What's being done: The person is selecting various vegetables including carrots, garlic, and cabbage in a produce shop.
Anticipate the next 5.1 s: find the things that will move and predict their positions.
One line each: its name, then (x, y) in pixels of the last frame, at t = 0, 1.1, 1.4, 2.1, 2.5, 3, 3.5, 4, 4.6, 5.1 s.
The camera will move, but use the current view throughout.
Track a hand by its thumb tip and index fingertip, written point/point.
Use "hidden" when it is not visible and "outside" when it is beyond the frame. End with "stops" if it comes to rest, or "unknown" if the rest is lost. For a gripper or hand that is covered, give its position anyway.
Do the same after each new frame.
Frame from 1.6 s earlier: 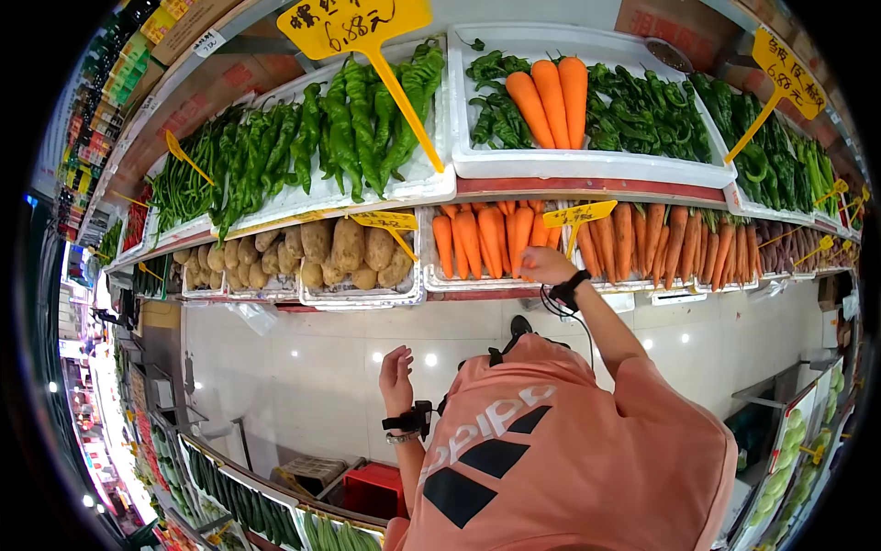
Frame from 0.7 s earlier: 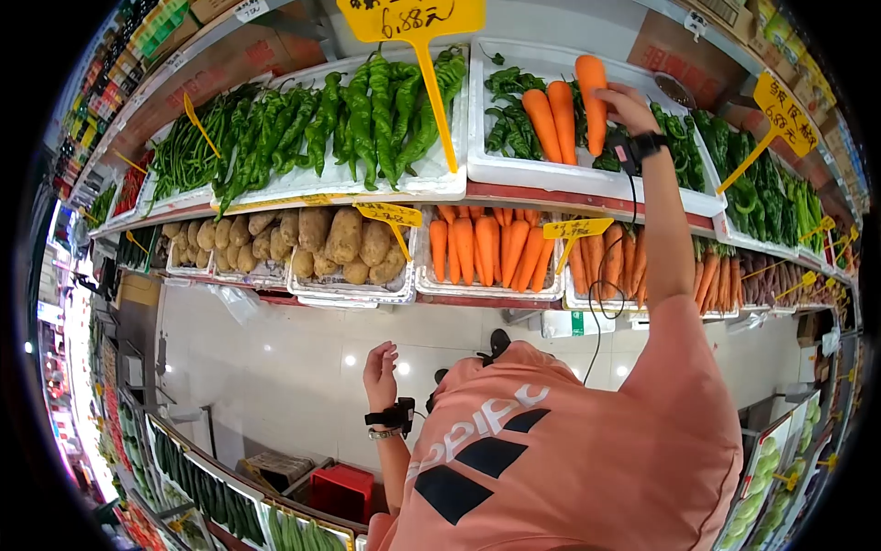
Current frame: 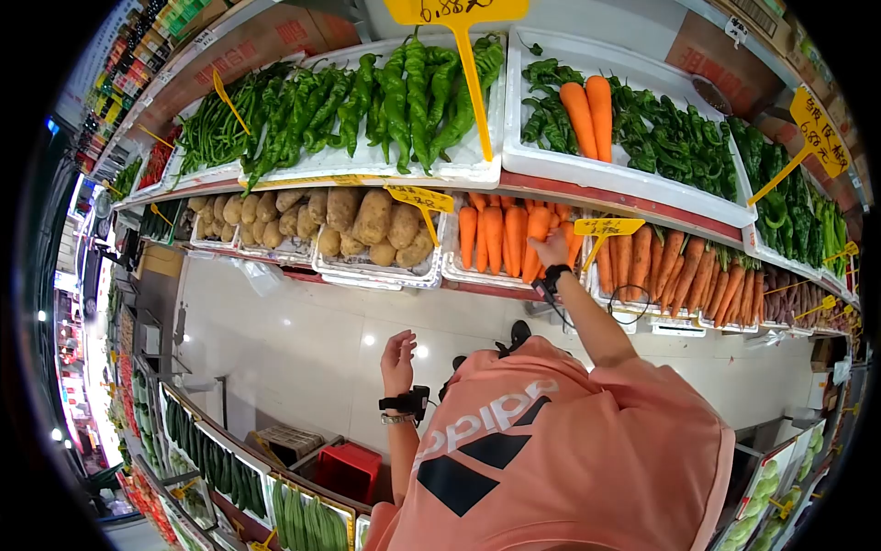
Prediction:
large orange carrot: (600, 114) (600, 112) (609, 102) (482, 227) (490, 226) hidden hidden hidden hidden hidden
large orange carrot: (578, 117) (578, 117) (578, 117) (578, 117) (578, 117) (578, 117) (578, 136) (593, 120) (488, 254) (467, 228)
left hand: (407, 341)/(408, 332) (420, 335)/(423, 326) (421, 336)/(424, 327) (394, 355)/(395, 346) (393, 357)/(394, 348) (600, 168)/(602, 161) (595, 116)/(571, 91) (611, 110)/(576, 99) (499, 248)/(479, 241) (483, 228)/(457, 227)
right hand: (527, 238)/(545, 230) (591, 121)/(604, 120) (612, 99)/(605, 107) (470, 239)/(485, 240) (480, 251)/(484, 247) (566, 308)/(569, 304) (639, 328)/(641, 329) (639, 346)/(640, 349) (614, 408)/(610, 411) (621, 460)/(617, 461)

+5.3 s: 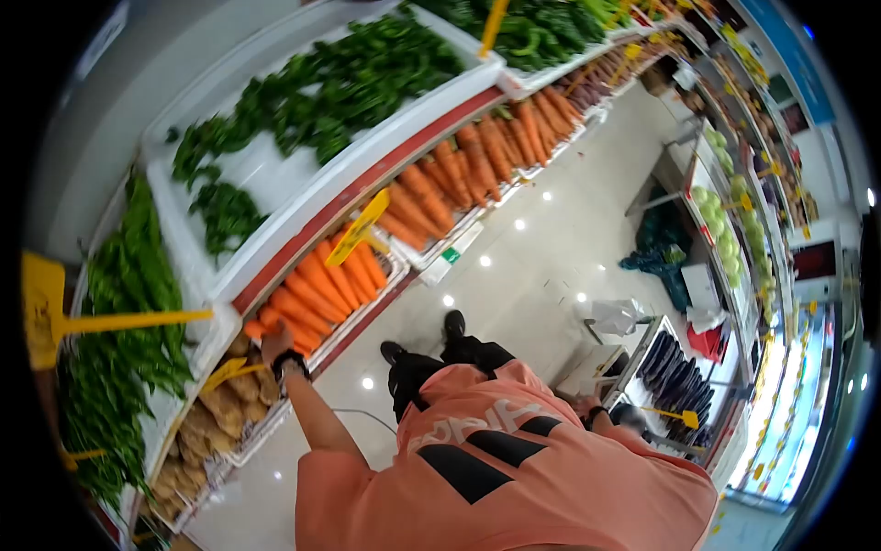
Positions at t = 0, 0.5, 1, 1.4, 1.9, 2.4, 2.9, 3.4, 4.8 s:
left hand: (282, 315)/(274, 336) (459, 275)/(449, 283) (686, 229)/(684, 229) (696, 181)/(694, 179) (698, 142)/(697, 142) (681, 97)/(680, 96) (696, 75)/(695, 75) (701, 70)/(700, 70) (682, 19)/(677, 15)
right hand: (570, 399)/(565, 398) (598, 370)/(595, 371) (667, 261)/(661, 253) (687, 201)/(681, 196) (699, 154)/(696, 153) (712, 123)/(709, 122) (709, 118)/(708, 119) (712, 96)/(711, 97) (697, 64)/(696, 64)

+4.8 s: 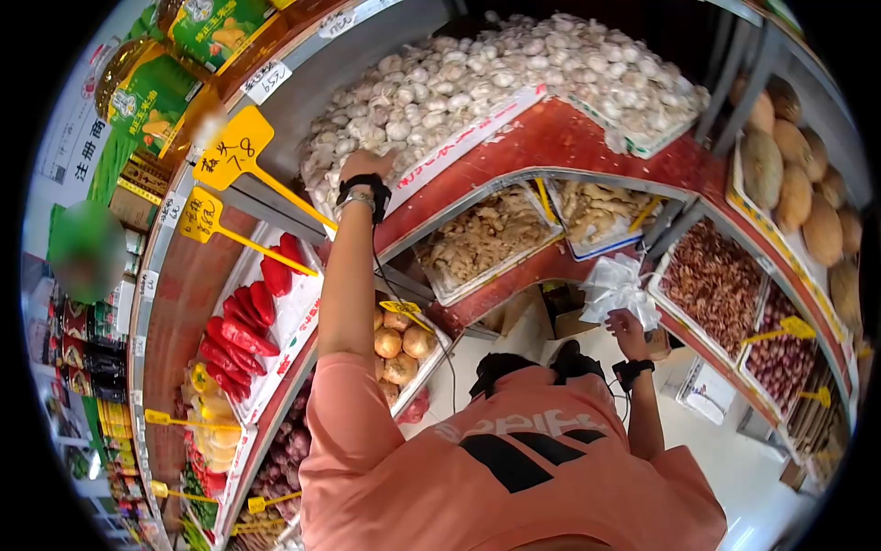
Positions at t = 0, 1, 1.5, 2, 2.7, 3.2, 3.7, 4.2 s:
white garlic bulb: hidden hidden hidden hidden hidden (345, 173) (360, 171) (364, 171)
left hand: (398, 152)/(368, 162) (361, 198)/(351, 198) (371, 193)/(351, 194) (391, 219)/(353, 203) (397, 220)/(353, 203) stops
right hand: (613, 320)/(611, 316) (552, 275)/(548, 268) (458, 226)/(451, 219) (381, 165)/(367, 163) (342, 205)/(332, 188) (356, 173)/(336, 170) (361, 175)/(352, 163) (373, 128)/(360, 120)

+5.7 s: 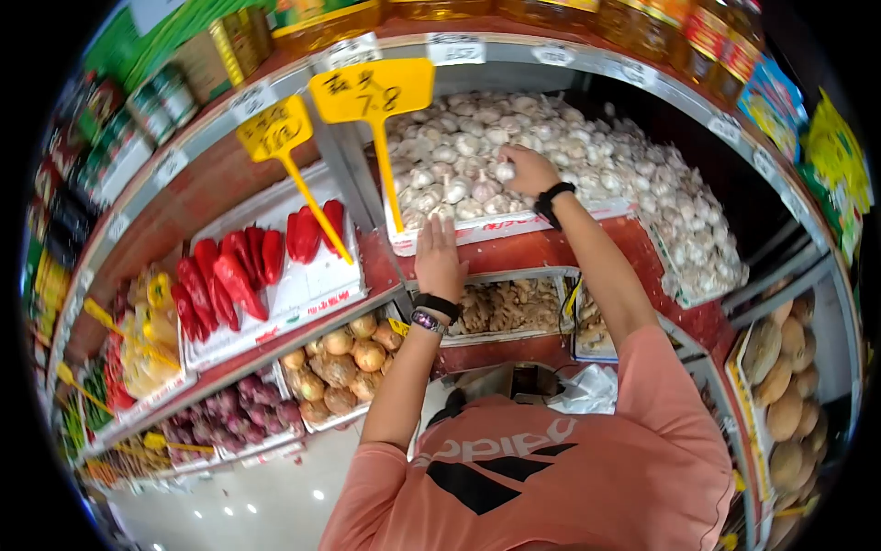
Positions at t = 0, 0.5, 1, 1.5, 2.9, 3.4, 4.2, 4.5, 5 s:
left hand: (464, 261)/(448, 220) (465, 262)/(446, 219) (466, 261)/(447, 219) (465, 262)/(447, 219) (463, 254)/(448, 219) (446, 232)/(447, 235) (442, 220)/(444, 224) stops
right hand: (508, 186)/(505, 163) (541, 183)/(534, 167) (547, 176)/(546, 159) (563, 158)/(559, 151) (569, 159)/(563, 144) (575, 161)/(572, 141) (570, 191)/(568, 169) (533, 153)/(515, 136) (542, 153)/(538, 131)

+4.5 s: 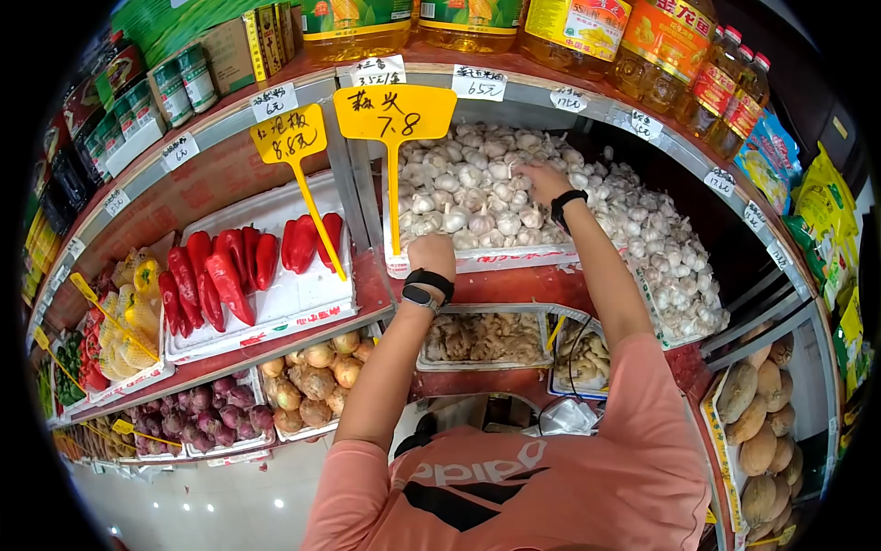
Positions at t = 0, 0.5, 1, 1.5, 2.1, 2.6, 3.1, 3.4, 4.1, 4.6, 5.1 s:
white garlic bulb: hidden hidden hidden hidden hidden (591, 181) (539, 216) (509, 222) hidden hidden hidden
right hand: (534, 191)/(518, 173) (541, 193)/(541, 171) (598, 224)/(603, 211) (592, 207)/(588, 200) (540, 232)/(526, 213) (582, 196)/(587, 175) (547, 215)/(548, 192) (509, 236)/(506, 213) (616, 243)/(619, 225) (598, 219)/(606, 204) (482, 235)/(476, 217)

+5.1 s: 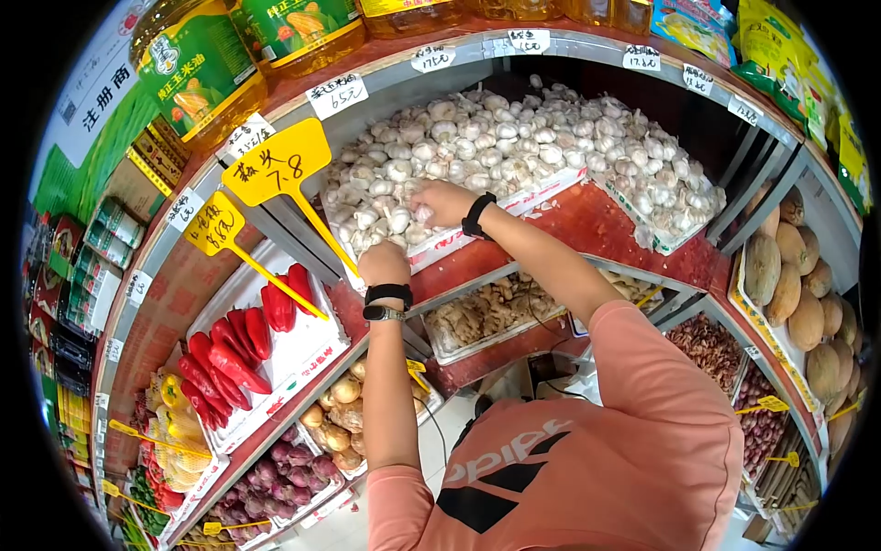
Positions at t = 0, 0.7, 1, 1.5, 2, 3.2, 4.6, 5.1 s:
right hand: (429, 223)/(416, 209) (471, 164)/(462, 143) (396, 237)/(379, 221) (481, 128)/(480, 110) (460, 148)/(454, 129) (402, 219)/(379, 200) (506, 154)/(499, 139) (482, 145)/(482, 133)

